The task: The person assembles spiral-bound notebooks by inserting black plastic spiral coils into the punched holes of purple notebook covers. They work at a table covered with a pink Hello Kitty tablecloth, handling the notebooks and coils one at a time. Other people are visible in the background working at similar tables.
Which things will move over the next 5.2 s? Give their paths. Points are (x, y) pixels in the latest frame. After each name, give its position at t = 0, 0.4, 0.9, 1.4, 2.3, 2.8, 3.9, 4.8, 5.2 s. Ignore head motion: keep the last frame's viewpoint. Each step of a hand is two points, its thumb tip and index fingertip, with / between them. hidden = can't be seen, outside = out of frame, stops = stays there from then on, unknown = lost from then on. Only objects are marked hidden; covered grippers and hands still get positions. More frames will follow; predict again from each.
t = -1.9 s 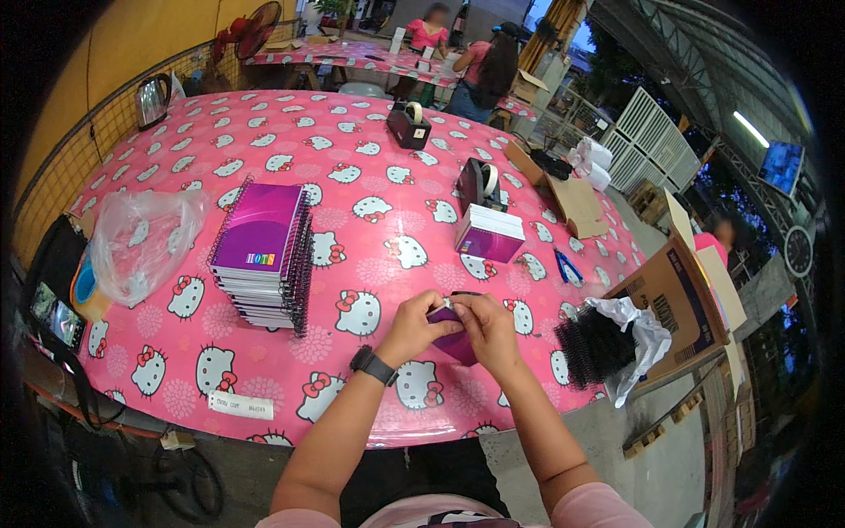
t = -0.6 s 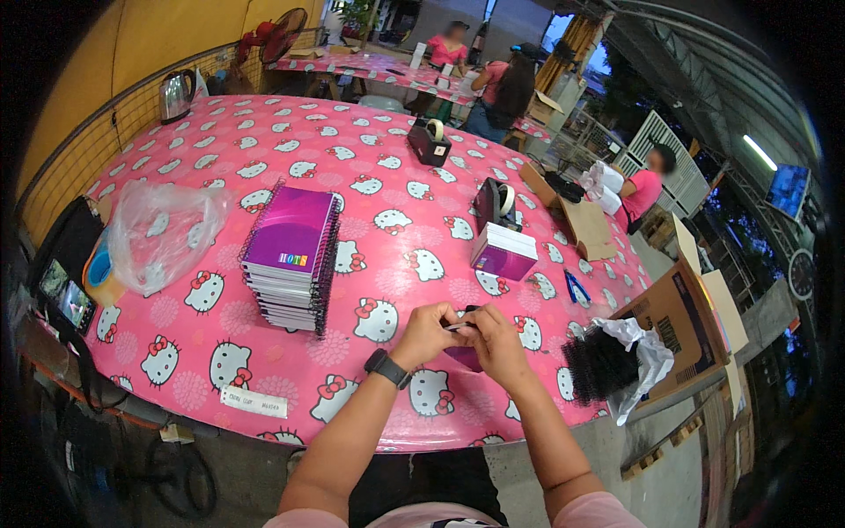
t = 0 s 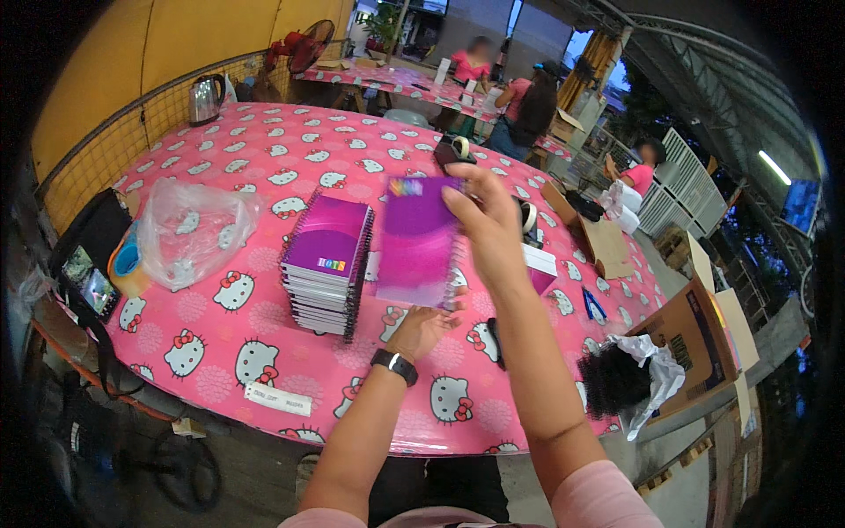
purple notebook: (417, 242) (332, 237) stops
purple notebook: (539, 279) (539, 279) (539, 279) (519, 275) (506, 360) (491, 344) (485, 344) stops
black spiral coil: hidden hidden hidden hidden hidden hidden (588, 386) (523, 384) (525, 390)
left hand: (437, 304)/(450, 278) (440, 298)/(451, 284) (427, 295)/(435, 288) (426, 295)/(434, 288) (470, 341)/(482, 328) (484, 354)/(494, 349) (493, 364)/(495, 352) (489, 366)/(491, 355) (493, 375)/(501, 360)
right hand: (444, 194)/(455, 167) (364, 211)/(362, 203) (388, 201)/(387, 196) (524, 277)/(530, 265) (493, 372)/(500, 361) (582, 387)/(591, 378) (598, 372)/(600, 366) (510, 369)/(503, 364) (507, 372)/(505, 348)

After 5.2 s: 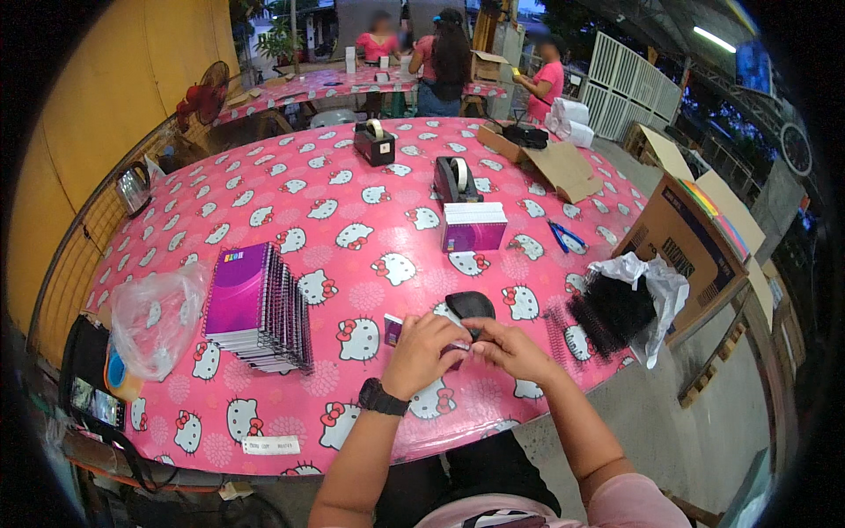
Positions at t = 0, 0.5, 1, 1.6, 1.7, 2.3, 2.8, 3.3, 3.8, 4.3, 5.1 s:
purple notebook: (425, 339) (424, 345) (426, 341) (426, 344) (434, 347) (436, 346) (437, 353) (440, 352) (443, 352) (439, 348) (431, 352)
black curved rubber pad: (471, 308) (466, 316) (460, 315) (482, 347) (493, 341) (470, 337) (468, 339) (448, 332) (447, 319) hidden hidden
black spiral coil: (502, 360) hidden hidden (481, 364) (487, 366) (473, 358) (475, 365) (463, 354) (444, 341) (445, 323) hidden
left hand: (461, 356)/(464, 339) (463, 359)/(459, 347) (468, 363)/(465, 351) (452, 363)/(443, 343) (456, 362)/(445, 342) (455, 361)/(450, 312) (434, 355)/(413, 330) (436, 349)/(418, 334) (436, 347)/(421, 333) (426, 330)/(420, 324) (428, 329)/(415, 326)
right hand: (475, 349)/(466, 323) (462, 340)/(462, 304) (452, 345)/(456, 304) (497, 353)/(476, 345) (513, 349)/(484, 342) (477, 342)/(470, 331) (482, 342)/(462, 334) (460, 327)/(447, 323) (446, 328)/(445, 307) (435, 326)/(430, 305) (422, 323)/(427, 317)

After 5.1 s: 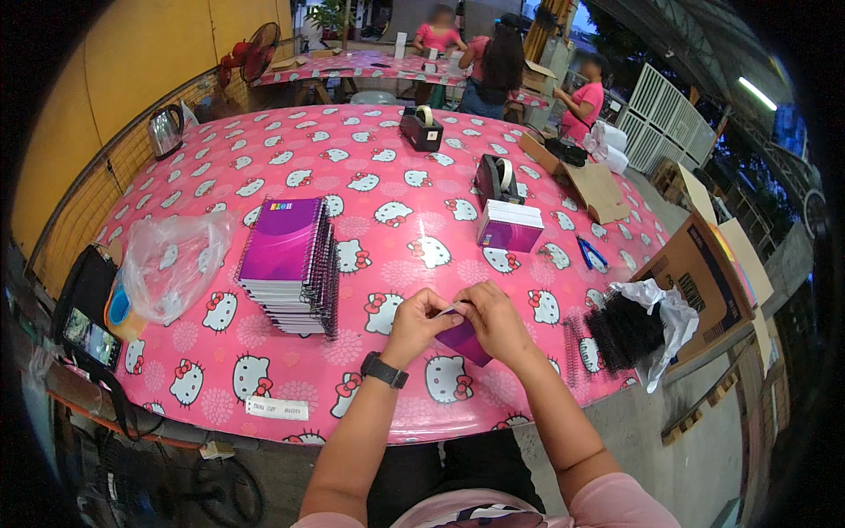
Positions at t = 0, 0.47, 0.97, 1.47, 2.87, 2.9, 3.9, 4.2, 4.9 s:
purple notebook: (462, 337) (465, 338) (302, 210) (274, 230) (280, 236) stops
purple notebook: (510, 235) (510, 235) (510, 235) (510, 235) (508, 238) (508, 238) (465, 308) stops
black curved rubber pad: hidden (505, 303) (494, 307) (498, 290) (518, 288) stops
black spiral coil: hidden hidden (261, 205) (249, 224) hidden hidden (250, 234) stops
left hand: (459, 315)/(447, 310) (458, 314)/(449, 307) (268, 235)/(247, 224) (259, 238)/(232, 223) (501, 229)/(505, 219) (501, 229)/(505, 220) (458, 302)/(465, 292) (460, 304)/(470, 293) (484, 316)/(481, 305)
right hand: (457, 308)/(462, 302) (457, 311)/(457, 300) (495, 323)/(509, 297) (498, 300)/(508, 290) (463, 297)/(459, 292) (463, 298)/(459, 292) (556, 331)/(571, 316) (564, 338)/(578, 325) (571, 312)/(574, 301)

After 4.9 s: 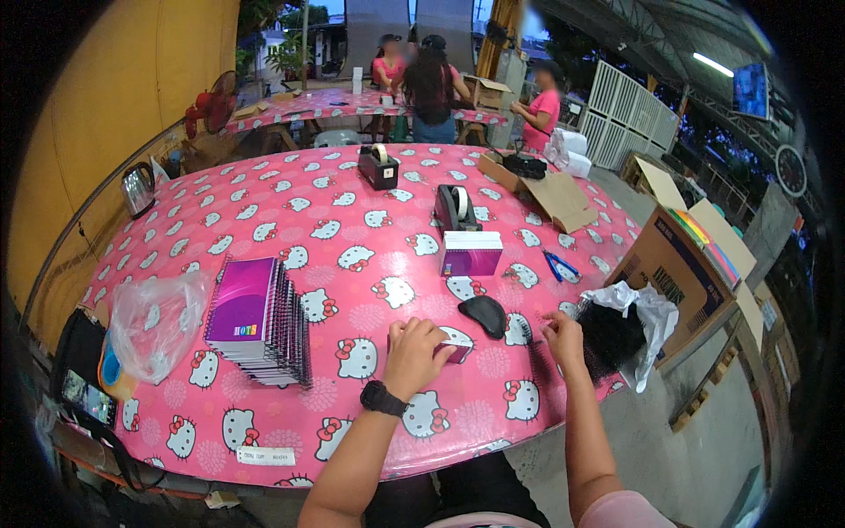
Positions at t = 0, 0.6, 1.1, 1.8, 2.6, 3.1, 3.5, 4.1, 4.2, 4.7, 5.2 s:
purple notebook: (429, 348) (433, 350) (434, 351) (437, 354) (437, 354) (436, 357) (437, 356) (431, 359) (437, 366) stops
black curved rubber pad: (485, 314) (485, 314) (485, 314) (485, 314) (483, 313) (463, 321) (457, 321) (480, 366) (491, 353) (469, 348) (464, 339)
black spiral coil: (540, 359) (509, 361) (503, 361) (492, 355) (493, 368) (487, 380) (489, 384) (481, 381) (483, 374) (481, 367) (475, 372)
left hand: (451, 349)/(447, 338) (451, 354)/(448, 346) (455, 356)/(447, 345) (455, 358)/(444, 345) (474, 368)/(474, 356) (471, 369)/(467, 361) (474, 372)/(469, 360) (455, 373)/(442, 359) (454, 375)/(441, 361) (447, 368)/(442, 325) (432, 359)/(419, 333)
right hand: (544, 329)/(546, 318) (487, 360)/(484, 347) (476, 364)/(471, 353) (485, 362)/(486, 352) (486, 323)/(490, 307) (462, 345)/(461, 306) (456, 340)/(458, 307) (491, 368)/(477, 359) (501, 354)/(487, 349) (480, 346)/(467, 342) (475, 338)/(460, 333)

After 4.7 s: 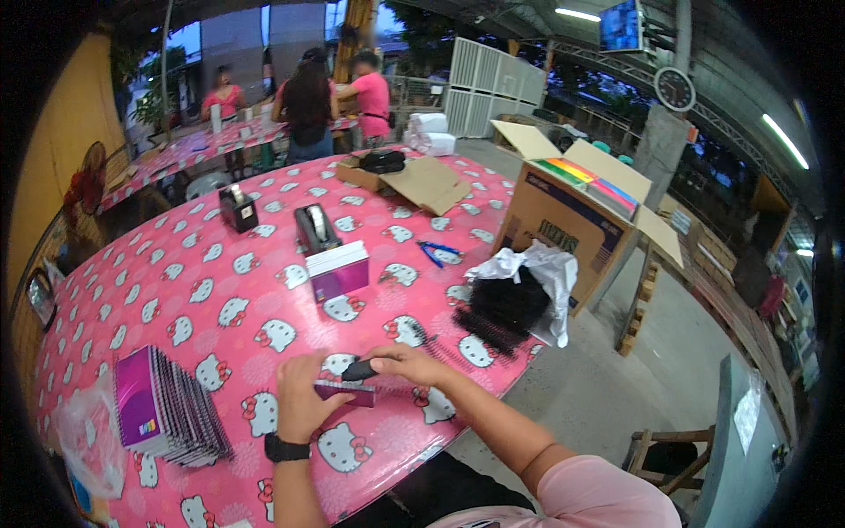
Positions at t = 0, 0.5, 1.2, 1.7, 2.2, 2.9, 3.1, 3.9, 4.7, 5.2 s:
purple notebook: (338, 392) (339, 394) (340, 397) (344, 397) (356, 403) (350, 399) (350, 399) (360, 403) (103, 412) (152, 386)
black curved rubber pad: (362, 370) (354, 362) (325, 379) (342, 364) stops
black spiral coil: (372, 389) (372, 395) (362, 396) (358, 394) (357, 382) hidden hidden hidden (93, 377) (165, 384)
left hand: (349, 396)/(326, 356) (332, 391)/(310, 370) (330, 396)/(314, 379) (346, 395)/(329, 377) (354, 382)/(340, 368) (341, 369)/(333, 367) (338, 369)/(330, 370) (341, 380)/(336, 370) (46, 351)/(55, 333) (170, 363)/(159, 344)
right hand: (370, 366)/(360, 363) (362, 359)/(350, 357) (339, 372)/(332, 373) (348, 360)/(345, 360) (337, 379)/(335, 359) (340, 365)/(345, 359) (336, 367)/(342, 361) (337, 378)/(338, 363) (381, 405)/(377, 401) (376, 412)/(372, 407)

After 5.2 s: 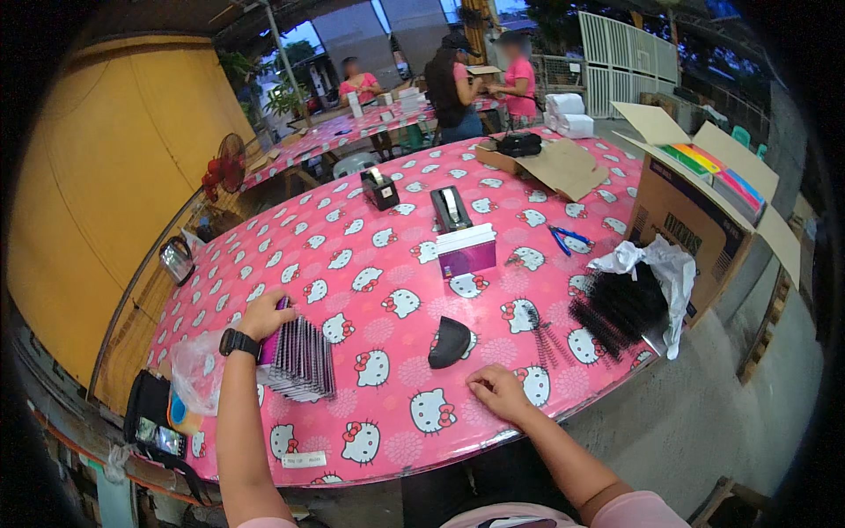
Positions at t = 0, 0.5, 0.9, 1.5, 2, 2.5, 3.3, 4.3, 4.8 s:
purple notebook: (273, 331) (261, 335) (266, 333) (257, 337) stops
purple notebook: (467, 259) (467, 259) (467, 259) (467, 260) (467, 260) (397, 311) (408, 323) (431, 324) (440, 333)
black curved rubber pad: (450, 342) (450, 342) (451, 318) (469, 299) (477, 289) stops
black spiral coil: (541, 345) (541, 345) (541, 345) (541, 345) (541, 345) (541, 345) (541, 345) (557, 323) (512, 323)
left hand: (295, 316)/(288, 301) (280, 324)/(262, 306) (283, 322)/(263, 302) (448, 250)/(447, 246) (464, 250)/(463, 243) (387, 295)/(383, 292) (401, 313)/(399, 300) (439, 318)/(445, 309) (450, 326)/(452, 318)
right hand: (472, 386)/(471, 381) (465, 361)/(469, 337) (436, 340)/(451, 304) (436, 325)/(436, 319) (428, 334)/(427, 330) (437, 323)/(442, 316) (431, 322)/(435, 312) (559, 311)/(562, 303) (499, 321)/(495, 311)

